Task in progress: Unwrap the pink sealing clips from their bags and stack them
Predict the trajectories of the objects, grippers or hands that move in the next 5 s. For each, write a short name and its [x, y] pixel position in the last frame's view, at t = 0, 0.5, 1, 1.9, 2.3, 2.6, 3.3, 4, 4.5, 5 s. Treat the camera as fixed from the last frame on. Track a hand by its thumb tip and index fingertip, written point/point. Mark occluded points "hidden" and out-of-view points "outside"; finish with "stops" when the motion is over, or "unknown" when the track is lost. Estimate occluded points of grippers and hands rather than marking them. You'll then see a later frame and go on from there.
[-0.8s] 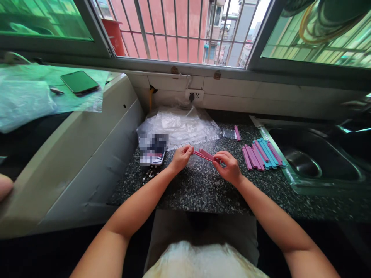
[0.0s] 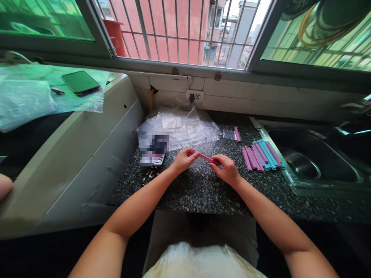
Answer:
pink sealing clip: [205, 158] [205, 159] [206, 160] [237, 151] [248, 159] stops
small clear plastic bag: hidden hidden hidden hidden hidden hidden [219, 153] [186, 139] [175, 128] [175, 129]
left hand: [203, 153]/[196, 157] [203, 156]/[197, 158] [203, 155]/[196, 158] [235, 149]/[232, 153] [244, 149]/[243, 150] [241, 148]/[241, 149] [221, 145]/[223, 146] [183, 131]/[182, 133] [170, 119]/[169, 120] [171, 123]/[169, 123]
right hand: [211, 163]/[210, 161] [210, 163]/[210, 164] [210, 164]/[210, 164] [237, 155]/[238, 156] [252, 154]/[253, 155] [254, 156]/[256, 157] [228, 149]/[225, 145] [195, 137]/[194, 140] [181, 124]/[181, 128] [181, 126]/[184, 129]

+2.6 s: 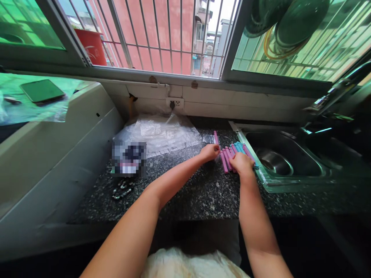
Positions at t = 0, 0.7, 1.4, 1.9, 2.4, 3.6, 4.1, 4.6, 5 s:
small clear plastic bag: hidden [194, 157] [163, 145] [155, 135] [155, 136] hidden hidden hidden hidden
pink sealing clip: [216, 137] [216, 137] [216, 137] [216, 137] [216, 137] [216, 137] [216, 137] [203, 133] [188, 154]
small clear plastic bag: [208, 139] [208, 139] [208, 139] [208, 139] [208, 139] hidden hidden [196, 143] [181, 163]
left hand: [219, 151]/[219, 152] [195, 150]/[198, 151] [159, 138]/[159, 140] [149, 126]/[147, 127] [150, 130]/[149, 130] [216, 130]/[213, 130] [214, 130]/[211, 129] [203, 124]/[198, 124] [185, 144]/[177, 146]
right hand: [231, 159]/[233, 159] [203, 153]/[201, 150] [172, 143]/[172, 146] [160, 131]/[161, 134] [161, 133]/[164, 135] [214, 141]/[219, 142] [215, 141]/[218, 142] [206, 140]/[209, 142] [194, 160]/[199, 161]

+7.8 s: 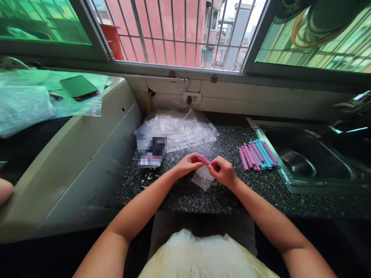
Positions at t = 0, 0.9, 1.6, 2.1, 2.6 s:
pink sealing clip: [205, 161] [207, 159] [212, 155] [213, 156] [213, 159]
small clear plastic bag: [203, 178] [203, 176] [199, 164] [199, 165] [199, 167]
left hand: [207, 164]/[203, 161] [205, 163]/[202, 159] [194, 151]/[191, 147] [196, 152]/[193, 149] [198, 154]/[195, 151]
right hand: [209, 165]/[212, 168] [211, 163]/[212, 164] [225, 154]/[226, 153] [222, 156]/[222, 154] [213, 161]/[213, 160]

